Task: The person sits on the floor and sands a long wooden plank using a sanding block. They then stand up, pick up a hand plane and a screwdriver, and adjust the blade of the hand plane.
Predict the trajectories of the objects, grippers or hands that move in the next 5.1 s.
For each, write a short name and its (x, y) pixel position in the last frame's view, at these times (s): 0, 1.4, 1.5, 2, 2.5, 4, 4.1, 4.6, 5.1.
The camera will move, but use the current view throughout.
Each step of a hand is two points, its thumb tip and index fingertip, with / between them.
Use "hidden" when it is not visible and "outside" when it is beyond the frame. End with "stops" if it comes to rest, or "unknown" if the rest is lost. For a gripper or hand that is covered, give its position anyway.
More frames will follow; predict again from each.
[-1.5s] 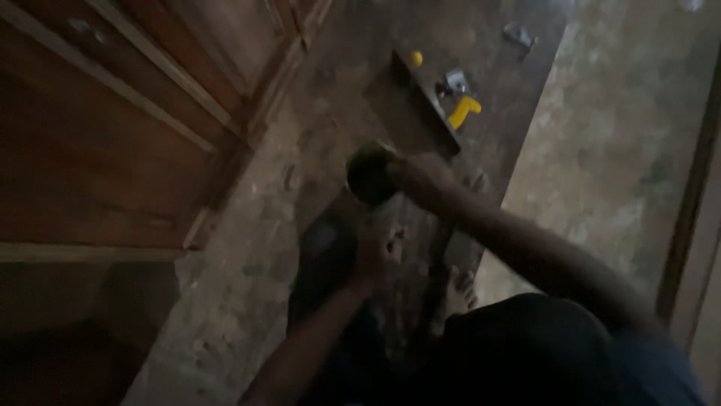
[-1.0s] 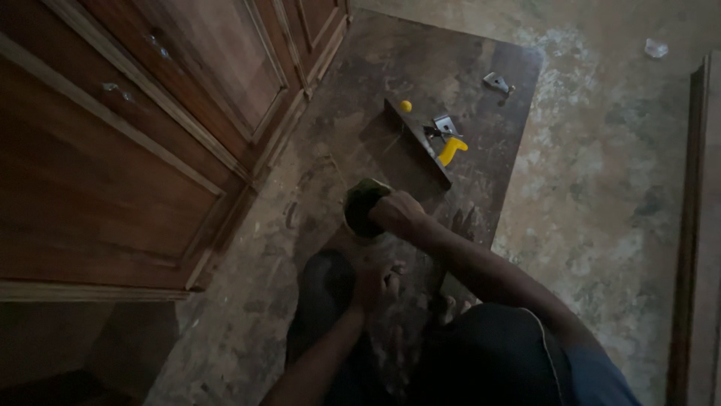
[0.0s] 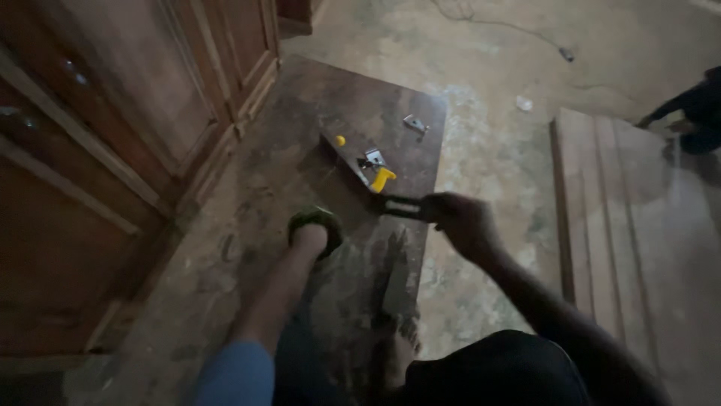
slotted steel plane blade: (408, 206) (432, 214) (427, 221) (415, 236) (432, 205) (415, 254) (415, 254) (424, 264) (426, 281)
left hand: (329, 231)/(324, 232) (332, 218)/(328, 218) (346, 217)/(341, 210) (381, 221)/(384, 216) (390, 242)/(392, 246) (364, 240)/(388, 234) (364, 239)/(386, 235) (378, 252)/(400, 232) (399, 264)/(408, 264)
right hand: (433, 213)/(426, 200) (437, 241)/(441, 198) (434, 243)/(433, 205) (430, 253)/(405, 224) (445, 228)/(434, 191) (426, 271)/(410, 238) (427, 270)/(411, 242) (441, 259)/(429, 268) (439, 274)/(428, 283)

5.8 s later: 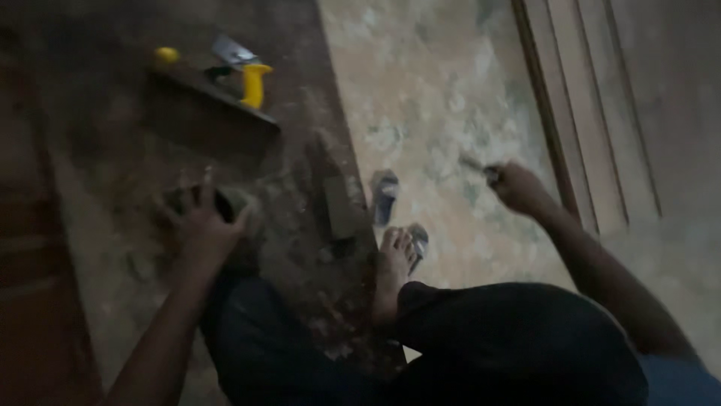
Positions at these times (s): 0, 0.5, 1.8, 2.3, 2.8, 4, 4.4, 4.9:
slotted steel plane blade: (482, 169) hidden (631, 324) (596, 240) (566, 169) (471, 61) (418, 44) (409, 31)
green plastic cup: (212, 220) (212, 177) (221, 237) stops
grey sharpening stone: (339, 206) hidden hidden hidden (340, 171) (245, 242) hidden hidden
left hand: (250, 214)/(208, 170) (268, 159)/(228, 105) (350, 220)/(327, 194) (390, 156)/(370, 123) (349, 176)/(321, 156) (282, 243)/(254, 264) (231, 249)/(209, 266) (239, 105)/(233, 111)
right hand: (491, 182)/(489, 177) (548, 136)/(551, 148) (610, 297)/(604, 290) unknown

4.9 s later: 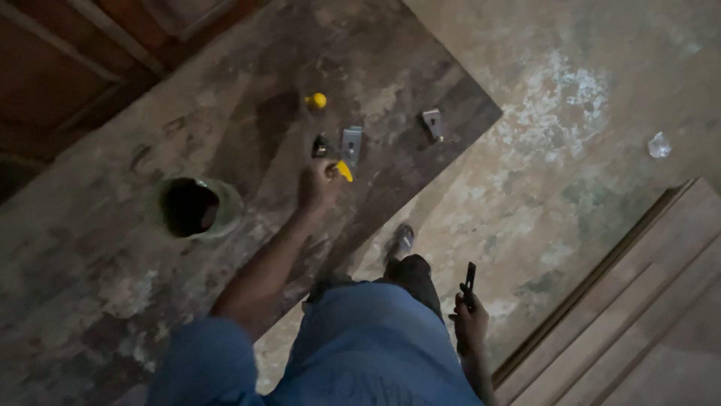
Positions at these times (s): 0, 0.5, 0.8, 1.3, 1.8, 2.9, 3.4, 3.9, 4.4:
slotted steel plane blade: (469, 284) (500, 268) (491, 222) (422, 190) (399, 182) (398, 176) (400, 181) (433, 184) (469, 187)
shiny steel chip breaker: (350, 147) (352, 150) (370, 145) (383, 185) (380, 167) (390, 160) (391, 171) (426, 172) (475, 177)
left hand: (335, 165)/(330, 160) (360, 142)/(353, 138) (369, 156)/(363, 151) (386, 186)/(390, 172) (386, 173)/(390, 158) (395, 179)/(395, 161) (402, 189)/(404, 171) (438, 196)/(439, 170) (487, 200)/(488, 173)
right hand: (457, 294)/(460, 284) (479, 279)/(494, 272) (472, 237)/(483, 223) (411, 206)/(420, 181) (403, 195)/(411, 166) (400, 202)/(407, 172) (402, 207)/(410, 177) (428, 213)/(436, 181) (454, 215)/(472, 185)

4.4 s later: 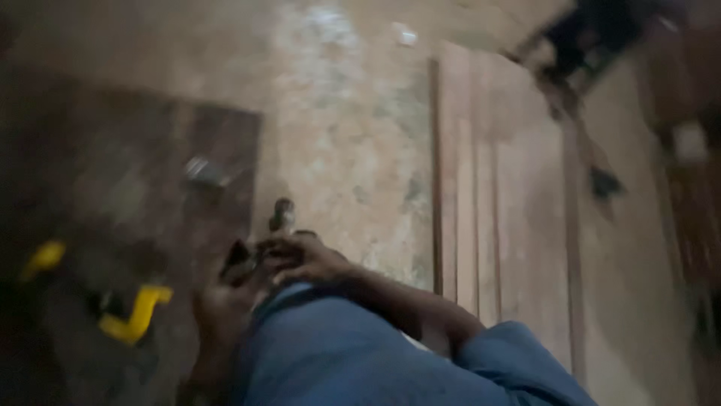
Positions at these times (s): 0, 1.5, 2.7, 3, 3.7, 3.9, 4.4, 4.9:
slotted steel plane blade: (254, 259) (509, 153) (484, 57) (459, 47) (423, 48) (419, 64) (418, 92) (409, 202)
shiny steel chip breaker: (241, 257) (512, 149) (477, 46) (452, 39) (413, 36) (406, 54) (404, 88) hidden
yellow and black screwdriver: hidden hidden hidden (581, 32) (530, 26) (508, 24) (423, 14) (367, 176)
left hand: (270, 261)/(248, 239) (531, 154)/(512, 134) (487, 53)/(476, 46) (461, 44)/(451, 39) (420, 39)/(411, 37) (414, 52)/(403, 53) (415, 86)/(394, 79) (420, 190)/(400, 181)
right hand: (276, 282)/(260, 246) (506, 176)/(484, 161) (499, 81)/(493, 76) (534, 77)/(533, 79) (542, 66)/(544, 63) (526, 63)/(525, 60) (403, 17)/(394, 25) (332, 158)/(307, 170)

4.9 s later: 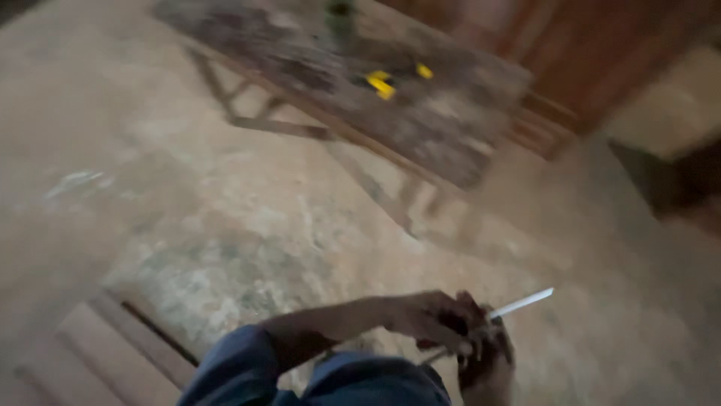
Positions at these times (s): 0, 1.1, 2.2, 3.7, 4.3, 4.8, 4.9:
slotted steel plane blade: (451, 344) (411, 128) (433, 159) (481, 229) (497, 286) (503, 338) (502, 355)
shiny steel chip breaker: hidden (421, 122) (439, 161) (492, 225) (512, 286) hidden hidden
yellow and black screwdriver: (479, 320) (462, 108) (463, 149) (497, 296) (547, 369) (592, 389) (589, 387)
left hand: (466, 349)/(471, 346) (408, 111)/(434, 134) (435, 140)/(437, 180) (488, 221)/(489, 235) (519, 282)/(517, 296) (513, 342)/(518, 363) (497, 344)/(508, 365)
right hand: (483, 327)/(473, 309) (489, 178)/(488, 168) (477, 217)/(474, 207) (469, 320)/(483, 324) (505, 398)/(527, 394) outside outside

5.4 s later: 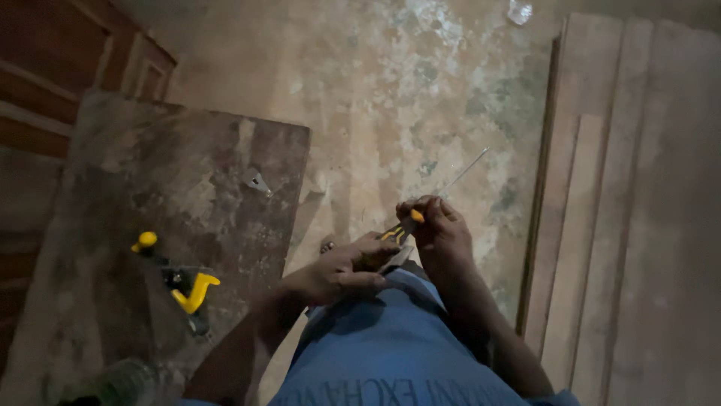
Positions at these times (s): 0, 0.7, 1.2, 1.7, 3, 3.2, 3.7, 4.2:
slotted steel plane blade: (392, 259) (301, 287) (315, 307) (329, 295) (284, 226) (287, 225) (298, 224) (301, 223)
shiny steel chip breaker: hidden hidden hidden hidden (285, 201) (289, 201) (306, 201) (310, 199)
yellow and black screwdriver: (417, 215) (345, 235) (357, 259) (364, 242) (393, 251) (396, 251) (403, 259) (403, 260)
left hand: (387, 282)/(405, 250) (278, 307)/(322, 272) (291, 330)/(330, 295) (312, 320)/(348, 286) (280, 199)/(302, 187) (285, 199)/(307, 188) (306, 208)/(321, 191) (312, 207)/(325, 189)
right hand: (439, 199)/(421, 207) (446, 221)/(431, 214) (445, 226)/(423, 226) (409, 222)/(406, 208) (405, 259)/(400, 241) (404, 260)/(401, 241) (408, 272)/(416, 253) (411, 265)/(411, 263)

